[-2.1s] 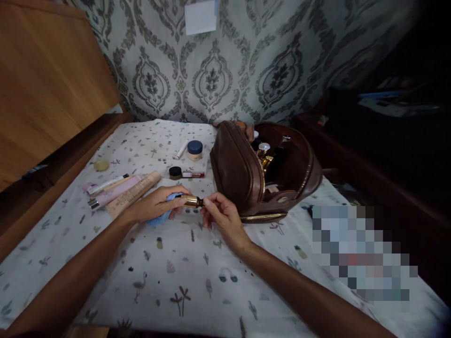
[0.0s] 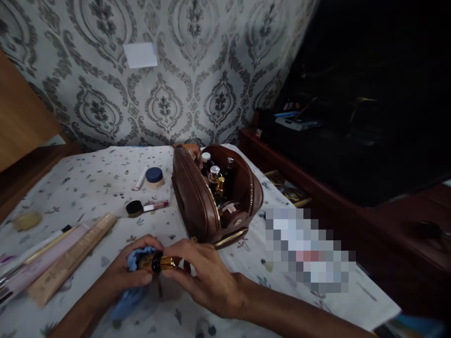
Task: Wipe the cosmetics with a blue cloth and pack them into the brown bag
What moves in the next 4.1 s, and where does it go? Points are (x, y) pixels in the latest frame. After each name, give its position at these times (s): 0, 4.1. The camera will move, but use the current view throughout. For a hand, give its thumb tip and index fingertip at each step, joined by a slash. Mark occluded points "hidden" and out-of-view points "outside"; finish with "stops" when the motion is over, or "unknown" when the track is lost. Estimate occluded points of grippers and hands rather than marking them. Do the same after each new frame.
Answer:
blue cloth: (133, 284) (152, 264)
left hand: (150, 277)/(157, 253) (164, 270)/(170, 267)
right hand: (164, 274)/(157, 261) (233, 177)/(220, 172)

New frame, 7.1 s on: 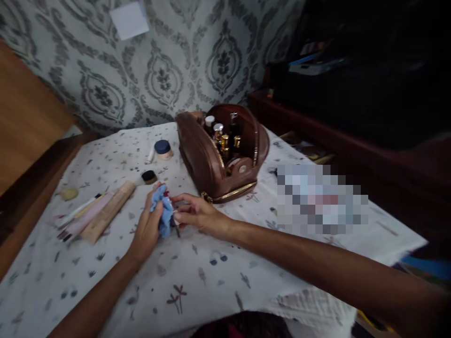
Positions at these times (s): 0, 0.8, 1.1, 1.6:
blue cloth: (163, 209) (164, 216) (153, 211) (161, 218)
red lip gloss with silver cap: (173, 212) (175, 199) (169, 215) (171, 198)
left hand: (158, 199)/(162, 186) (162, 211)/(171, 201) (151, 204)/(156, 194) (163, 215)/(169, 210)
right hand: (170, 218)/(167, 204) (171, 207)/(170, 197) (167, 216)/(164, 203) (170, 208)/(168, 201)

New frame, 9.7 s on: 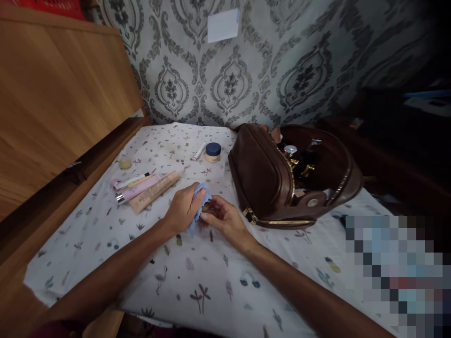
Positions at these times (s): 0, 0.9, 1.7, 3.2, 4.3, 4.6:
blue cloth: (199, 205) (198, 207) (196, 209) (356, 230) (278, 184) (271, 188)
small black-lidded jar: (207, 207) (208, 201) (203, 203) (346, 187) hidden hidden
left hand: (205, 188)/(199, 201) (214, 205)/(211, 198) (205, 195)/(200, 203) (308, 214)/(412, 194) (268, 197)/(307, 173) (269, 200)/(298, 180)
right hand: (198, 213)/(202, 204) (219, 196)/(212, 208) (212, 220)/(205, 194) (371, 195)/(385, 155) (300, 170)/(293, 169) (287, 172)/(284, 172)

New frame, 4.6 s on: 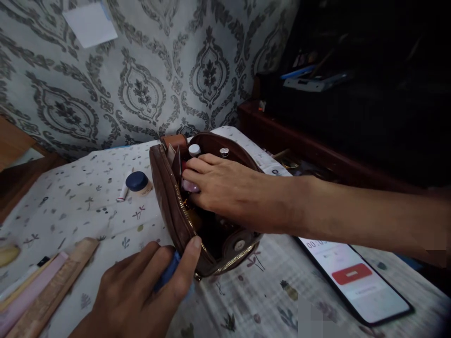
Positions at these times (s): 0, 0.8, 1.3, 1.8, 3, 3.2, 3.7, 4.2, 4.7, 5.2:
blue cloth: (168, 269) (169, 272) (144, 301) outside (100, 315) (96, 326) outside outside outside outside
beige jar with navy lid: (138, 183) (138, 183) (138, 183) (138, 183) (146, 251) (145, 258) (145, 251) (144, 258) (147, 256) (144, 268)
left hand: (175, 285)/(199, 240) (171, 272)/(198, 239) unknown
right hand: (202, 204)/(200, 204) (205, 198)/(204, 200) (216, 286)/(207, 301) outside (110, 312)/(124, 254) (116, 315)/(125, 267) (112, 313)/(123, 266) (122, 303)/(112, 283) (112, 301)/(127, 268) (104, 305)/(129, 293)

